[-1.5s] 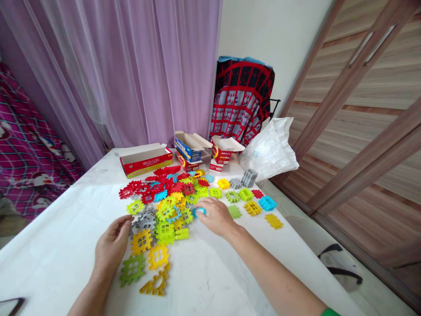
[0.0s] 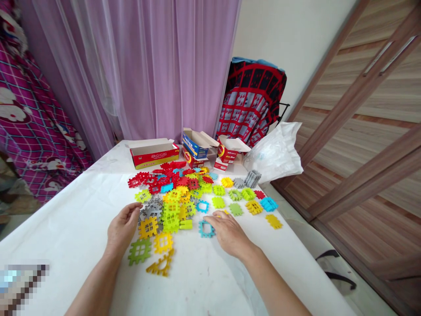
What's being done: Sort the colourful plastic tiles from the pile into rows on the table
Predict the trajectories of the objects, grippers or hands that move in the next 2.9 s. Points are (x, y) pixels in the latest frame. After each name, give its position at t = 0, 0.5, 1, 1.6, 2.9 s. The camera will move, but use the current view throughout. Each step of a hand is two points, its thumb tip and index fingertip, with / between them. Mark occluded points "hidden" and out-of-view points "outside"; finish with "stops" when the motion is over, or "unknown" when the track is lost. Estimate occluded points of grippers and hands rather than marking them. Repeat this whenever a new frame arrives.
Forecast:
right hand: (219, 229)/(203, 220) (212, 236)/(209, 230) (209, 239)/(204, 225) (209, 240)/(211, 217) (208, 239)/(212, 217)

